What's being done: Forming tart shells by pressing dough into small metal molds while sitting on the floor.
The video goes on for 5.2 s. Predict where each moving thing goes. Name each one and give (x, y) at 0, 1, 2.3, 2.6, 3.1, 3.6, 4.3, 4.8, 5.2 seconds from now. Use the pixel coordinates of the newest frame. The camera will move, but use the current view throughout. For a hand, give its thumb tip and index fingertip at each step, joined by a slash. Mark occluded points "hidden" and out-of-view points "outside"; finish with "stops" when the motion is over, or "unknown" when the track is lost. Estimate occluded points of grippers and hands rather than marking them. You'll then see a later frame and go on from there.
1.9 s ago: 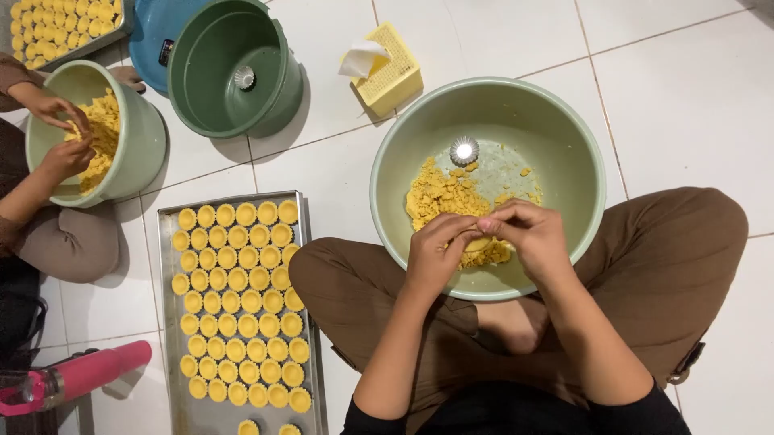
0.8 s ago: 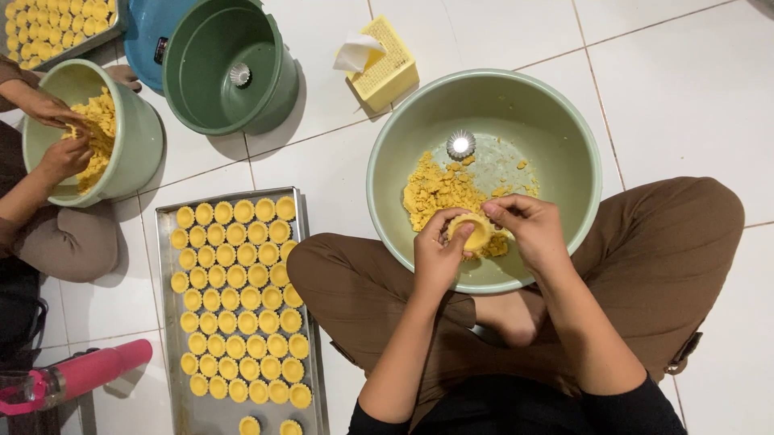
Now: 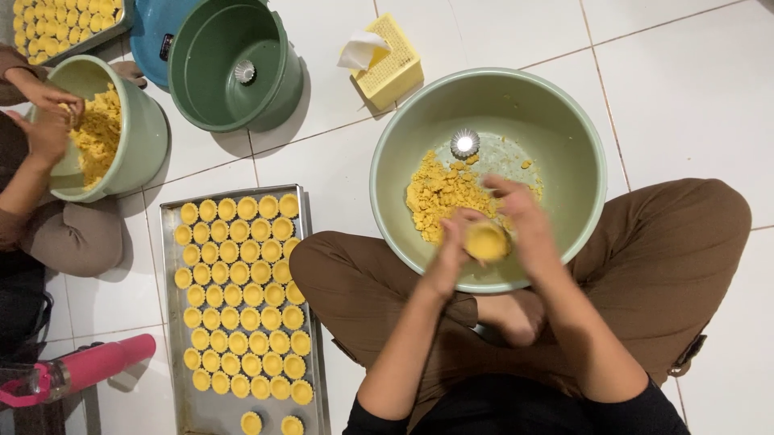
fluted metal tart mold with dough: (485, 242) (486, 243) (472, 232) (471, 243) (312, 302) outside (229, 432) (226, 406) (226, 406)
left hand: (441, 212)/(486, 215) (428, 213)/(482, 221) (442, 204)/(455, 212) (422, 214)/(460, 219) (285, 284)/(294, 284) outside (238, 422)/(232, 432) (405, 173)/(402, 158) (469, 143)/(477, 140)
right hand: (505, 191)/(487, 180) (491, 221)/(480, 192) (485, 223)/(484, 205) (484, 235)/(489, 206) (465, 244)/(499, 176) (478, 258)/(508, 235) (506, 267)/(517, 266) (498, 283)/(508, 284) (492, 277)/(498, 278)

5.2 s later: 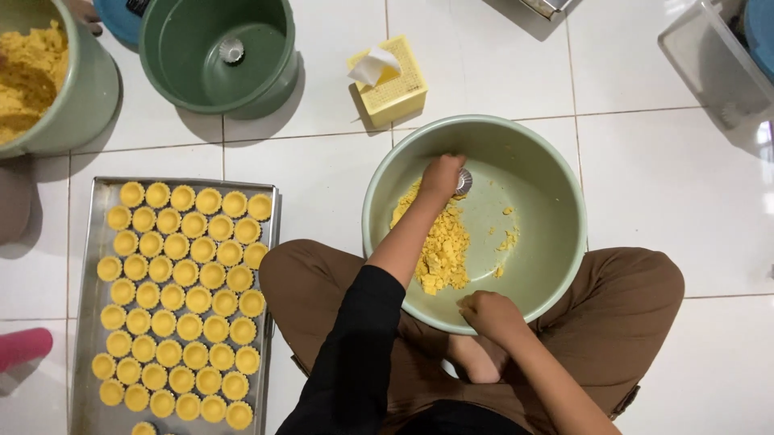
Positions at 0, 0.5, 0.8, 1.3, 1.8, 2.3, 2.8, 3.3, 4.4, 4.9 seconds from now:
fluted metal tart mold with dough: (462, 181) (457, 171) (448, 171) (458, 198) (469, 231) (462, 248) (466, 250) stops
left hand: (457, 172)/(464, 171) (447, 169)/(447, 153) (443, 168)/(438, 160) (447, 196)/(480, 210) (485, 224)/(473, 229) (474, 249)/(468, 241) (469, 245)/(468, 236) (462, 252)/(463, 243) (459, 256)/(461, 244) (465, 250)/(462, 245)
right hand: (463, 308)/(466, 309) (472, 312)/(473, 313) (471, 298)/(488, 303) (466, 245)/(459, 215) (478, 244)/(490, 231) (467, 256)/(474, 243) (468, 258)/(473, 249) (466, 261)/(469, 251) (464, 260)/(464, 254) (471, 256)/(473, 255)

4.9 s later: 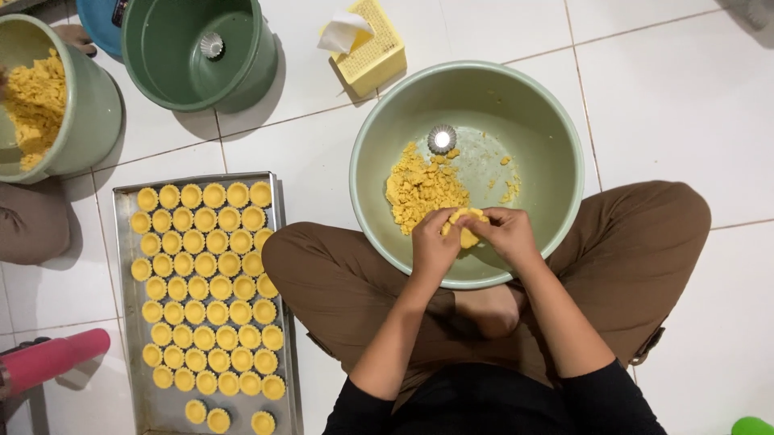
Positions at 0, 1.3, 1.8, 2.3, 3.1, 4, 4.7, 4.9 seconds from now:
fluted metal tart mold with dough: (466, 222) (464, 223) (464, 221) (462, 221) (451, 216) (438, 215) stops
left hand: (462, 218)/(459, 214) (468, 215)/(451, 219) (468, 214)/(449, 219) (467, 216)/(458, 213) (455, 212)/(450, 208) (451, 214)/(447, 209) (431, 200)/(445, 195) (453, 215)/(451, 198)
right hand: (471, 223)/(473, 222) (469, 226)/(471, 221) (469, 221)/(471, 216) (467, 223)/(469, 212) (459, 226)/(469, 192) (452, 227)/(443, 224) (433, 239)/(425, 209) (449, 224)/(444, 224)

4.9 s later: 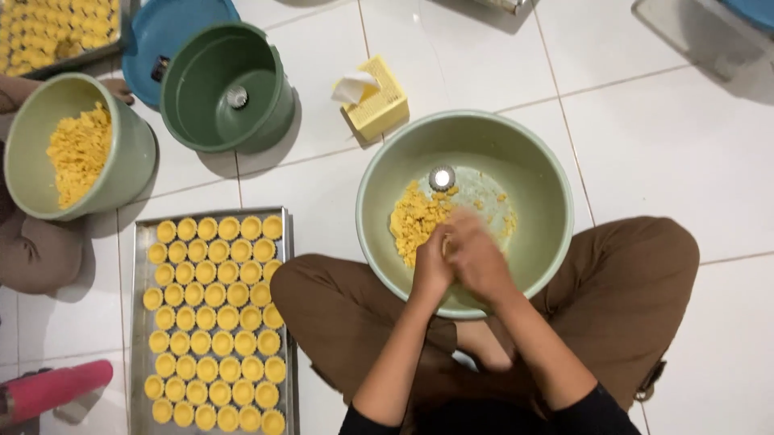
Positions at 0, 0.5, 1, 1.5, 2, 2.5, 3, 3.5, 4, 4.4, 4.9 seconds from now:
fluted metal tart mold with dough: (447, 245) (456, 244) (461, 244) (464, 248) (466, 250) hidden hidden hidden hidden (453, 240) (458, 242)
left hand: (456, 249)/(455, 232) (452, 236)/(457, 226) (455, 238)/(454, 228) (455, 243)/(451, 239) (468, 245)/(460, 239) (455, 248)/(457, 241) (457, 251)/(461, 246) (459, 245)/(462, 245) (444, 229)/(451, 225) (454, 237)/(454, 227) (458, 239)/(454, 229)
right hand: (452, 256)/(448, 258) (474, 236)/(479, 213) (463, 244)/(470, 232) (465, 247)/(481, 212) (472, 251)/(483, 215) (439, 283)/(421, 253) (444, 275)/(431, 243) (438, 277)/(436, 260) (440, 273)/(437, 253) (474, 241)/(485, 197) (499, 207)/(492, 206)

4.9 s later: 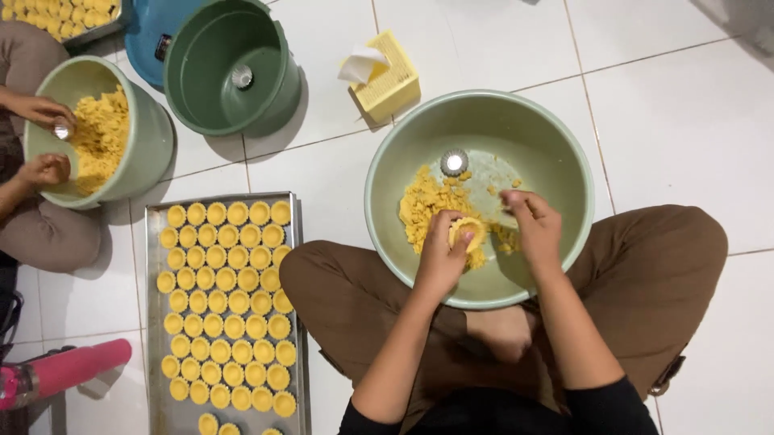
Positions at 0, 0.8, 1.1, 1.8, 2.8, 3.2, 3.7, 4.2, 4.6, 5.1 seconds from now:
right hand: (511, 196)/(503, 195) (485, 224)/(483, 222) (483, 227)/(478, 220) (480, 234)/(480, 224) (480, 238)/(481, 226) (499, 227)/(495, 219) (498, 226)/(494, 218) (479, 236)/(481, 226) stops

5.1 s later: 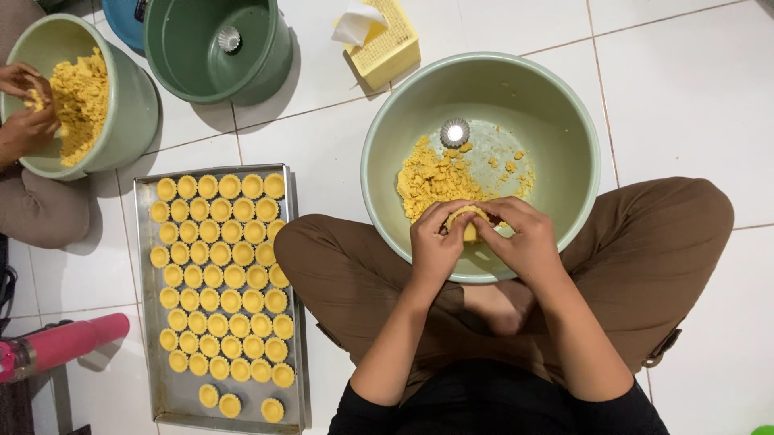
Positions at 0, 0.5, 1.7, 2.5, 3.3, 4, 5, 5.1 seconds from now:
fluted metal tart mold with dough: (467, 222) (469, 225) (471, 223) (469, 222) (466, 220) (465, 236) (451, 198) (450, 203)
left hand: (470, 212)/(472, 202) (473, 218)/(474, 208) (478, 215)/(478, 201) (473, 213)/(474, 202) (473, 213)/(467, 196) (462, 215)/(465, 203) (378, 166)/(443, 175) (387, 165)/(442, 184)
right hand: (478, 218)/(477, 202) (481, 216)/(477, 205) (496, 204)/(489, 203) (488, 208)/(486, 204) (493, 207)/(485, 203) (517, 182)/(497, 196) (465, 215)/(474, 176) (454, 206)/(461, 173)

